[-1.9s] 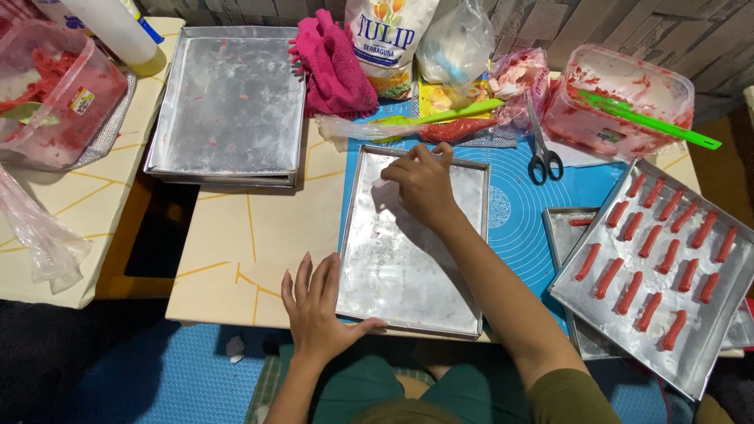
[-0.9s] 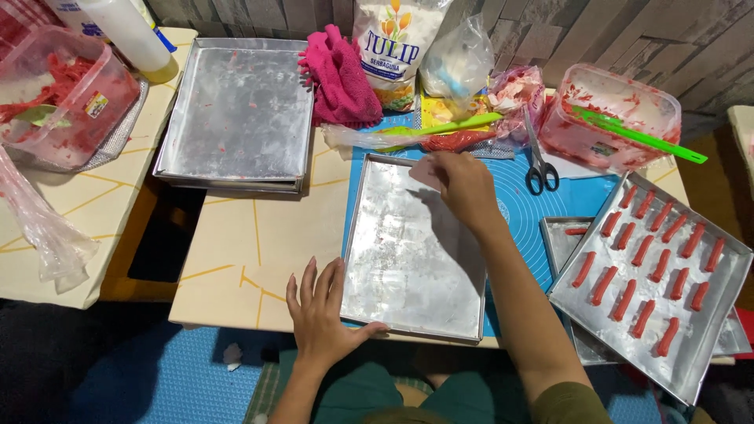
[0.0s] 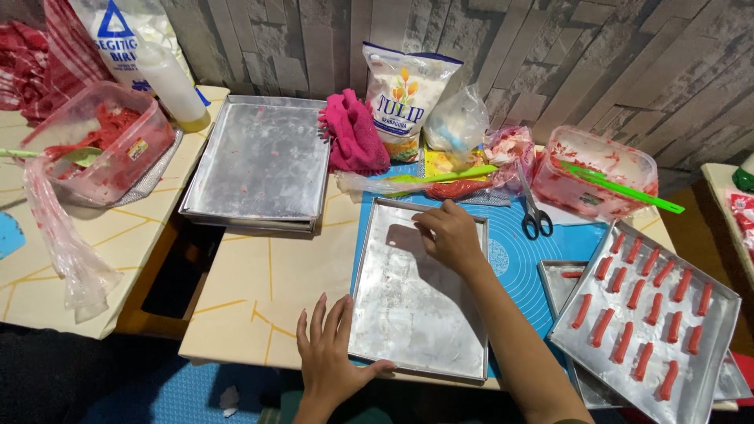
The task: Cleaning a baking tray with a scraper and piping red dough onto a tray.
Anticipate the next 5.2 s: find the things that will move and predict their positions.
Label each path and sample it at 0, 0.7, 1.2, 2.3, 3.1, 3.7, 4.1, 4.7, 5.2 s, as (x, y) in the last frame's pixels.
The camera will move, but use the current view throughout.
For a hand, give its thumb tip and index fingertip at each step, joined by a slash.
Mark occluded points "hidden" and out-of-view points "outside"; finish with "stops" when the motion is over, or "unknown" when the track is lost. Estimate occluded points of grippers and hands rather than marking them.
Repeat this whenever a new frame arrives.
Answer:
pink plastic dough scraper: (415, 224) (415, 218) (457, 216) (437, 214) (430, 237) (429, 232) (413, 239) (414, 274) (390, 272)
empty metal baking tray: (419, 291) (422, 290) (425, 287) (425, 277) stops
left hand: (398, 366)/(347, 300) (398, 366)/(347, 303) (399, 368)/(347, 302) (373, 198)/(379, 187) (363, 205)/(374, 182) stops
right hand: (421, 225)/(416, 220) (426, 226)/(414, 217) (469, 230)/(465, 219) (465, 224)/(443, 212) (457, 241)/(442, 233) (452, 236)/(441, 228) (444, 244)/(420, 237) (443, 262)/(418, 270) (429, 263)/(398, 267)

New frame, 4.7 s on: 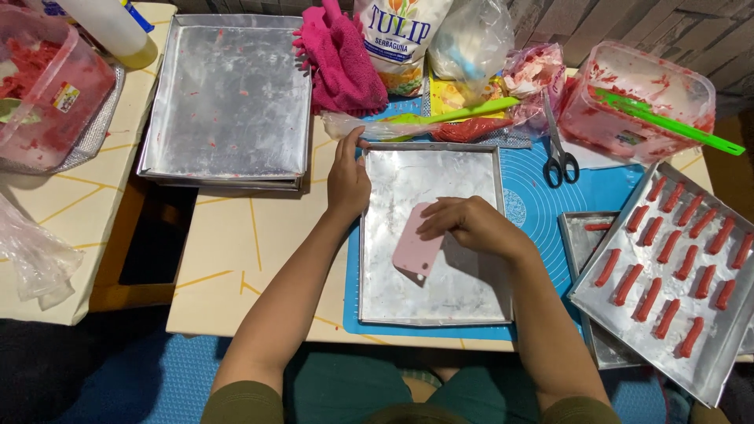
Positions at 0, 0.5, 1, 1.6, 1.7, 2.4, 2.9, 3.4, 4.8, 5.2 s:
pink plastic dough scraper: (418, 240) (391, 240) (385, 257) (399, 261) (403, 255) (456, 293) (464, 302) (452, 219) (432, 186) (412, 173)
right hand: (451, 225)/(423, 236) (436, 227)/(400, 234) (425, 240)/(389, 252) (430, 242)/(400, 257) (439, 238)/(409, 250) (483, 281)/(463, 279) (500, 298)/(482, 289) (488, 226)/(473, 212) (471, 199)/(451, 190) (449, 186)/(430, 177)

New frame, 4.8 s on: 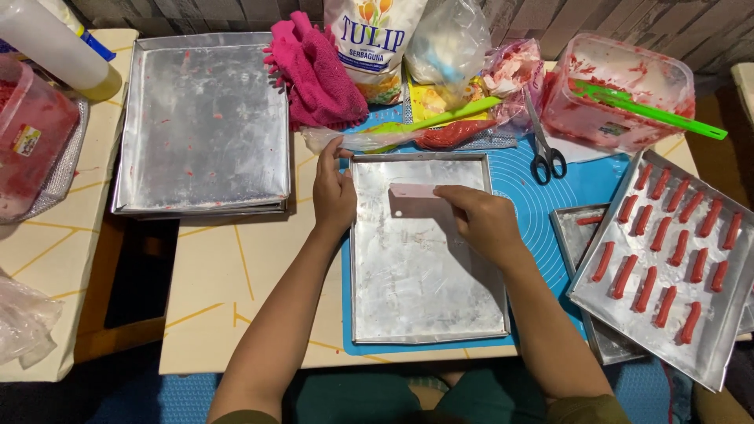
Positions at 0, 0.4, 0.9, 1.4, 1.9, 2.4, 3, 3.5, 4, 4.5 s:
pink plastic dough scraper: (417, 192) (396, 180) (380, 179) (376, 178) (418, 175) (424, 181) (423, 189) (420, 234) (474, 220) (464, 238)
empty metal baking tray: (425, 249) (423, 252) (420, 255) (417, 261) (419, 261) (426, 261) stops
left hand: (343, 172)/(339, 138) (343, 174)/(336, 139) (344, 175)/(338, 141) (343, 178)/(339, 142) (348, 179)/(339, 143) (348, 179)/(342, 146) (347, 180)/(342, 146) (345, 179)/(341, 146) (344, 179)/(347, 147) (344, 184)/(355, 157)
right hand: (457, 201)/(436, 195) (434, 190)/(414, 183) (407, 192)/(390, 182) (417, 184)/(398, 177) (446, 176)/(443, 160) (455, 187)/(447, 174) (452, 194)/(444, 174) (444, 226)/(432, 208) (499, 237)/(502, 211) (482, 260)/(495, 233)

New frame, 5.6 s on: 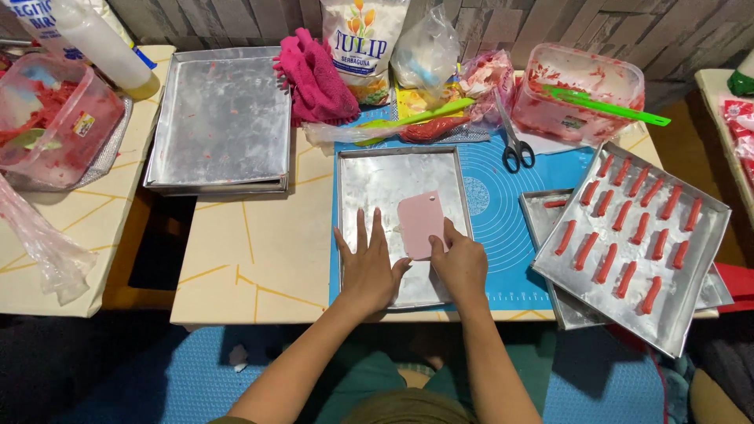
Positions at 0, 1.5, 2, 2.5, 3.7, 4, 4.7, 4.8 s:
pink plastic dough scraper: (421, 224) (417, 212) (497, 116) (519, 48) (515, 38) (531, 34) stops
left hand: (412, 257)/(380, 225) (379, 260)/(366, 269) (353, 249)/(359, 248) (358, 254)/(363, 253) (358, 245)/(358, 248) (450, 143)/(454, 137) (486, 50)/(484, 52) (486, 43)/(485, 42)
right hand: (431, 240)/(446, 221) (436, 230)/(443, 214) (514, 133)/(520, 127) (524, 74)/(532, 74) (527, 68)/(531, 71) (533, 66)/(540, 64) (544, 62)/(549, 62) (544, 64)/(549, 61)

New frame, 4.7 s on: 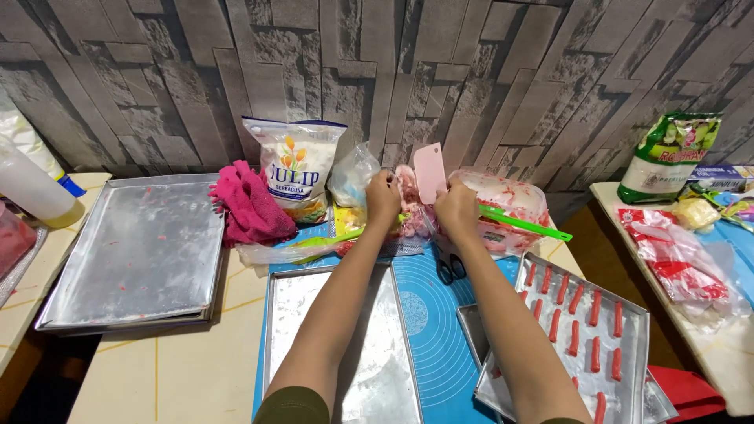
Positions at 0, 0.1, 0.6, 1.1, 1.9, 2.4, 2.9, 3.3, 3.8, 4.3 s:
pink plastic dough scraper: (430, 172) (429, 174) (426, 180) (423, 176) (425, 158) (434, 149) (469, 155) (388, 228) (342, 278) (345, 287)
left hand: (394, 181)/(393, 182) (393, 176)/(392, 176) (405, 170)/(410, 158) (402, 163)/(395, 162) (408, 171)/(401, 170) (405, 193)/(403, 195) (350, 221)/(361, 216) (243, 275)/(238, 272) (247, 299)/(250, 280) (243, 297)/(248, 282)
right hand: (441, 193)/(445, 192) (441, 194)/(446, 192) (440, 198)/(440, 190) (443, 194)/(443, 187) (438, 180)/(435, 174) (446, 173)/(445, 166) (464, 186)/(470, 181) (391, 261)/(399, 246) (361, 283)/(360, 271) (366, 294)/(363, 276)

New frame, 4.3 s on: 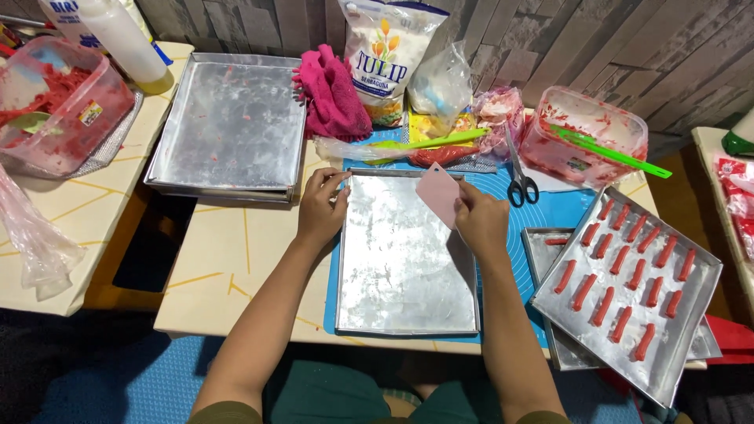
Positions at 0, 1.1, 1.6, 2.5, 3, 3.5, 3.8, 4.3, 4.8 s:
pink plastic dough scraper: (439, 194) (395, 219) (405, 232) (420, 252) (430, 248) (437, 267) (424, 267) (414, 267) (409, 266)
left hand: (347, 188)/(353, 174) (348, 194)/(353, 173) (346, 194)/(351, 172) (346, 193)/(349, 170) (350, 193)/(350, 170) (383, 271)/(386, 192) (379, 291)/(397, 202) (388, 285)/(406, 204) (388, 247)/(380, 175)
right hand: (460, 204)/(460, 186) (416, 218)/(407, 199) (428, 228)/(415, 213) (437, 244)/(427, 231) (448, 240)/(438, 227) (449, 250)/(436, 241) (439, 251)/(423, 242) (432, 252)/(413, 241) (421, 250)/(406, 239)

